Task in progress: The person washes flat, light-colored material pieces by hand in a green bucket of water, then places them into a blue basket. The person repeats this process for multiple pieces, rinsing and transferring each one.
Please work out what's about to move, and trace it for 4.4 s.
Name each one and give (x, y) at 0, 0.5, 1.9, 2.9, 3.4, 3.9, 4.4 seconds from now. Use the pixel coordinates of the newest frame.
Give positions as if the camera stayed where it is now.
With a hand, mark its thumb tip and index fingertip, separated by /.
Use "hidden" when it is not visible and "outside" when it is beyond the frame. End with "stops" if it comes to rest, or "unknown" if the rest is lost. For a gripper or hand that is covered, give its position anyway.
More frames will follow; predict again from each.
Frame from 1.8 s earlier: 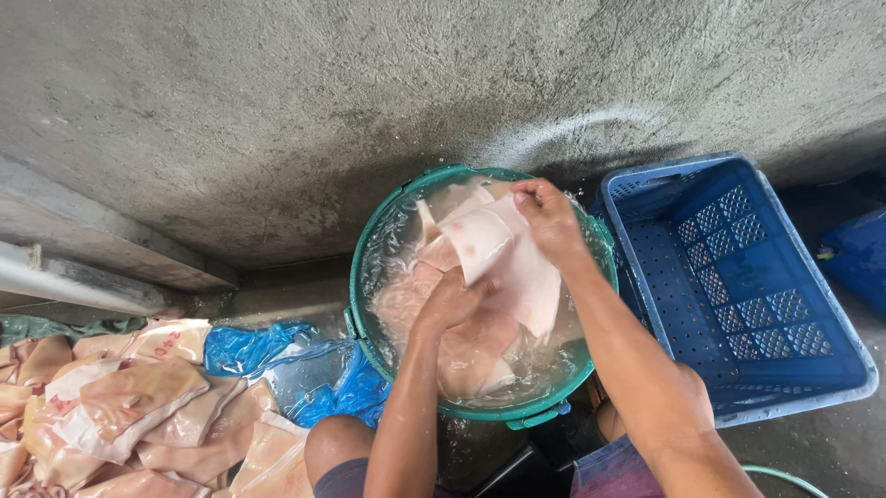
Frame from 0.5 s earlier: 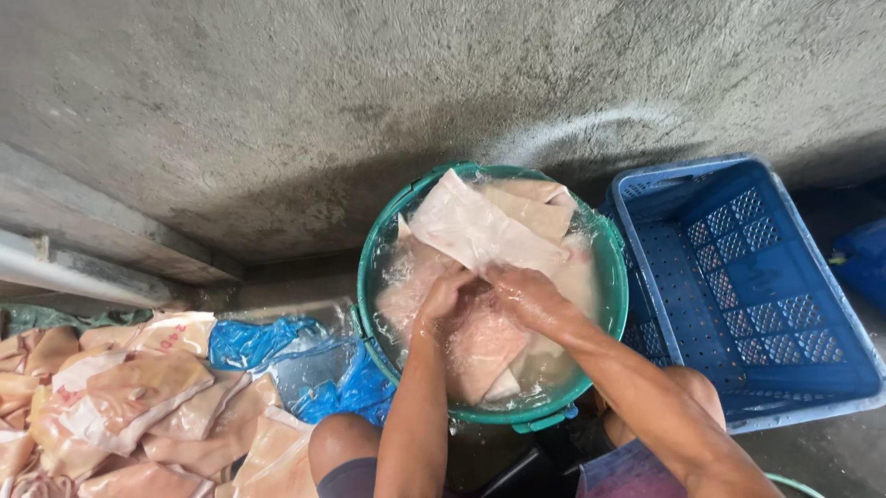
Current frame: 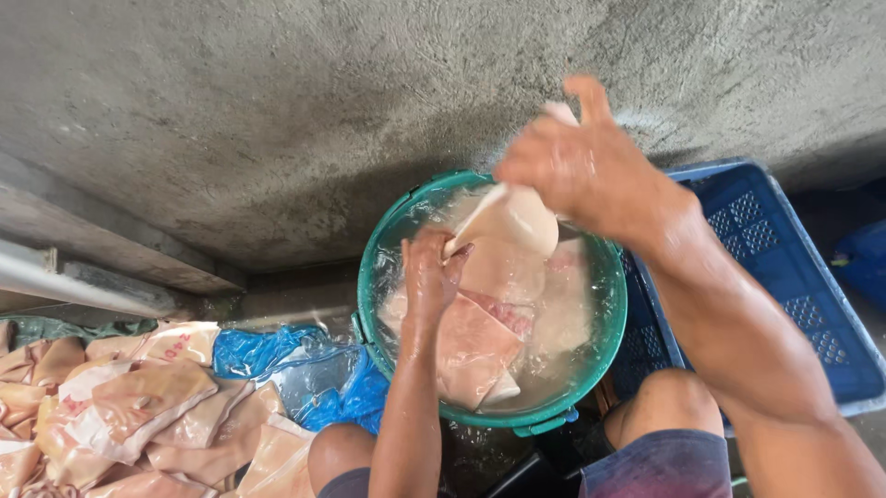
pale rectangular pork skin piece: (509, 221) (446, 213) (588, 246) (836, 239) (728, 258) (672, 264) (696, 247)
left hand: (471, 249)/(455, 236) (459, 248)/(457, 228) (524, 279)/(526, 266) (700, 254)/(702, 239) (663, 261)/(657, 259) (623, 273)/(620, 238) (681, 263)/(679, 222)
right hand: (549, 177)/(522, 181) (492, 300)/(508, 231) (587, 204)/(610, 179) outside (779, 234)/(799, 245) (705, 251)/(729, 247) (719, 246)/(745, 229)

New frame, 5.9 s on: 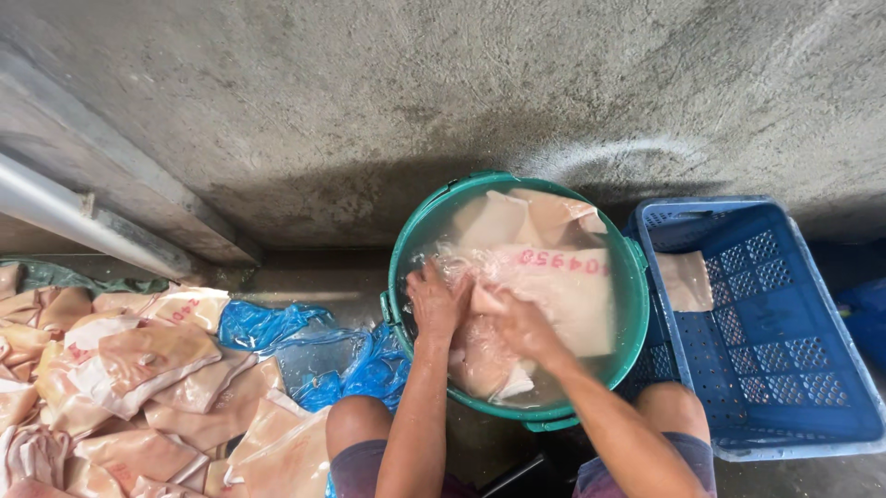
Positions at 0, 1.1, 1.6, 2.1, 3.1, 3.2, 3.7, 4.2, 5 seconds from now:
pink pork skin piece: (485, 339) (509, 331) (526, 345) (522, 299) (528, 290) (532, 290) (535, 282) (517, 287) (519, 272)
left hand: (472, 276)/(426, 254) (485, 291)/(475, 260) (484, 275)/(480, 260) (498, 286)/(503, 283) (498, 292)/(499, 287) (500, 295)/(500, 290) (494, 305)/(494, 265) (487, 294)/(489, 278) (497, 280)/(496, 257)
right hand: (495, 323)/(487, 287) (497, 299)/(508, 251) (542, 289)/(529, 279) (545, 266)/(531, 247) (492, 326)/(505, 271) (501, 347)/(504, 275) (538, 237)/(527, 216) (502, 306)/(506, 264) (532, 333)/(519, 294)

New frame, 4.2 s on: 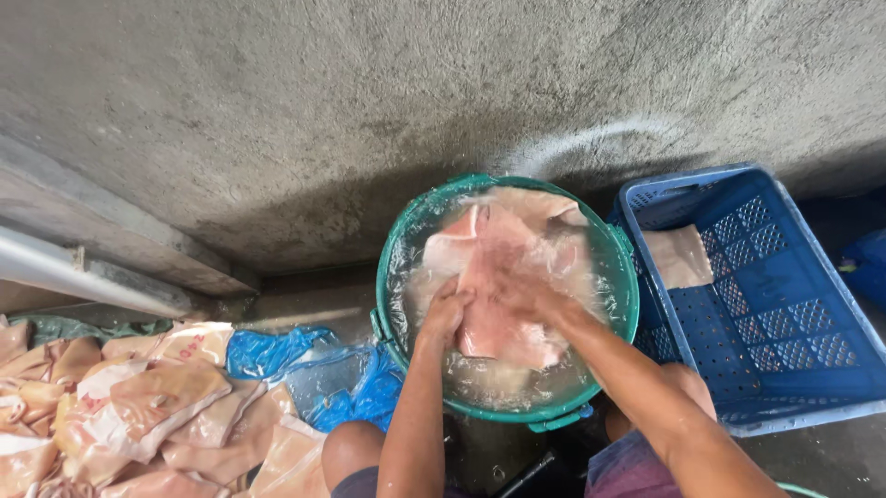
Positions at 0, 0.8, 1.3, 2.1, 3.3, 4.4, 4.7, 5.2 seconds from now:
pink pork skin piece: (498, 284) (494, 269) (508, 277) (499, 267) (498, 238) (511, 278) (499, 308) (502, 284)
left hand: (471, 294)/(472, 278) (476, 280)/(473, 257) (483, 292)/(487, 288) (452, 276)/(485, 286) (496, 267)/(497, 262) (488, 269)/(490, 268) (462, 269)/(476, 281) (453, 265)/(460, 276)
right hand: (486, 304)/(487, 263) (515, 328)/(498, 291) (488, 253)/(496, 222) (482, 290)/(485, 256) (507, 248)/(520, 222) (518, 225)/(514, 219) (475, 292)/(488, 252) (471, 318)/(466, 280)

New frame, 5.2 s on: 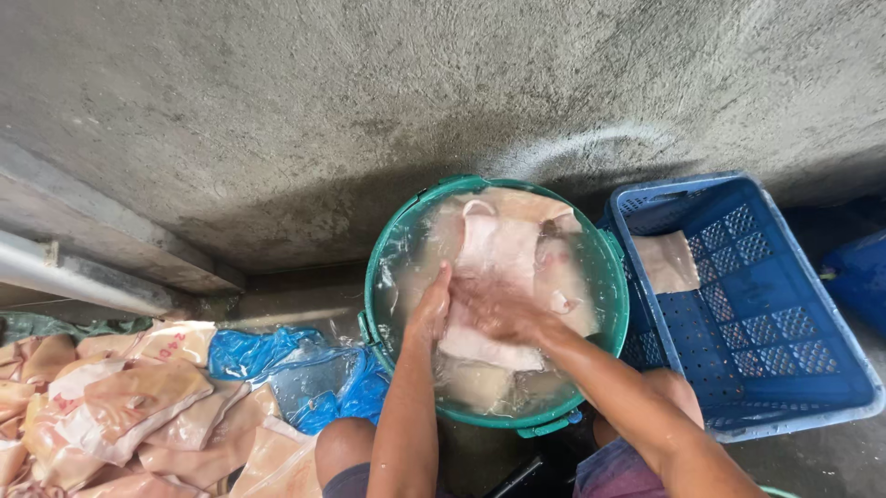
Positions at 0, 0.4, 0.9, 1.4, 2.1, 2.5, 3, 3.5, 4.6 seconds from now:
pink pork skin piece: (494, 288) (496, 292) (488, 285) (492, 284) (506, 276) (495, 251) (467, 300) (540, 282) (686, 264)
left hand: (444, 268)/(452, 279) (443, 264)/(471, 274) (436, 261)/(469, 267) (441, 265)/(471, 275) (481, 275)/(441, 231) (487, 274)/(490, 259) (488, 276)/(475, 278) (527, 314)/(491, 251) (614, 294)/(606, 276)
right hand: (462, 322)/(457, 283) (473, 317)/(474, 285) (479, 320)/(469, 275) (475, 327)/(464, 285) (515, 272)/(491, 267) (500, 193)/(484, 159) (497, 308)/(496, 279) (544, 278)/(565, 242) (707, 268)/(735, 238)

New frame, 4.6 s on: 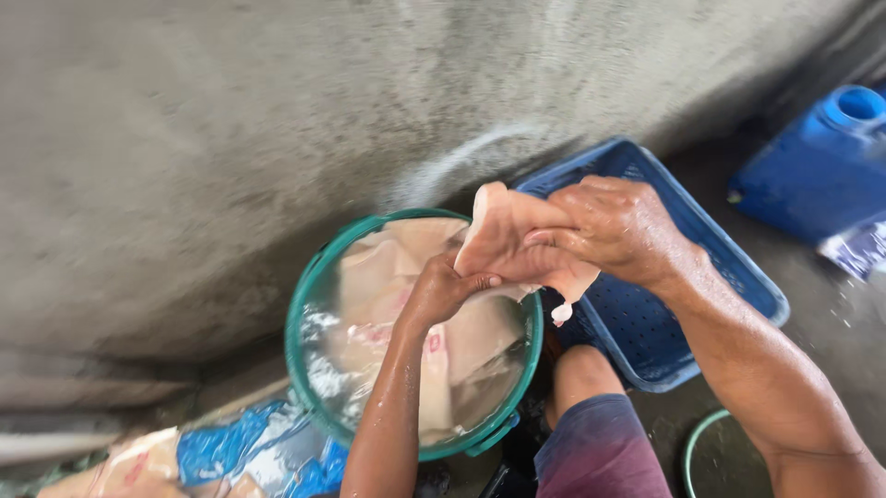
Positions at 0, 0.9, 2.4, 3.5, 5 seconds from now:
pink pork skin piece: (519, 246) (627, 273) (615, 279) stops
red-stamped pork skin piece: (426, 367) (426, 367) (426, 367) (423, 336) (422, 323)
left hand: (501, 282)/(494, 266) (578, 306)/(564, 301) (476, 248)/(472, 228) (363, 323)/(385, 306) (402, 320)/(389, 310)
right hand: (535, 245)/(549, 212) (640, 259)/(657, 267) (495, 267)/(489, 240) (396, 287)/(407, 280) (408, 283)/(428, 287)

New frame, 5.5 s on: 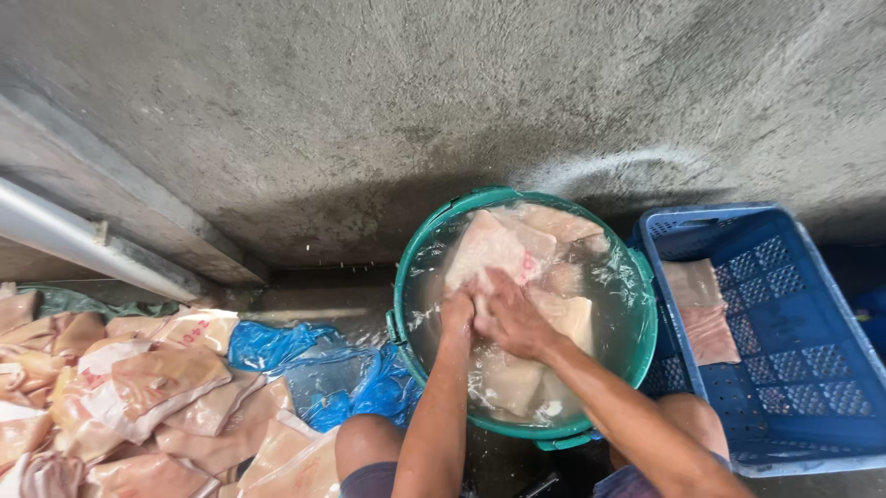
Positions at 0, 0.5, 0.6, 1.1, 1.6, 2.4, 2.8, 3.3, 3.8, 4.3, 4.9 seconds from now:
red-stamped pork skin piece: (498, 270) (519, 277) (518, 278) (520, 267) (513, 280) (523, 276) (514, 268) (525, 286) (517, 297) (527, 306) (561, 299)
left hand: (473, 271)/(465, 273) (515, 293)/(498, 276) (501, 276)/(509, 275) (507, 286)/(498, 283) (475, 277)/(455, 279) (502, 293)/(492, 281) (492, 274)/(462, 257) (523, 297)/(505, 275) (493, 288)/(498, 282) (494, 297)/(488, 282) (538, 278)/(516, 248)
right hand: (475, 314)/(485, 293) (532, 278)/(532, 268) (524, 304)/(530, 293) (510, 303)/(537, 260) (544, 269)/(550, 269) (524, 300)/(536, 273) (506, 297)/(515, 266) (531, 239)/(538, 231) (511, 283)/(517, 258) (514, 292)/(522, 249) (538, 267)/(553, 251)

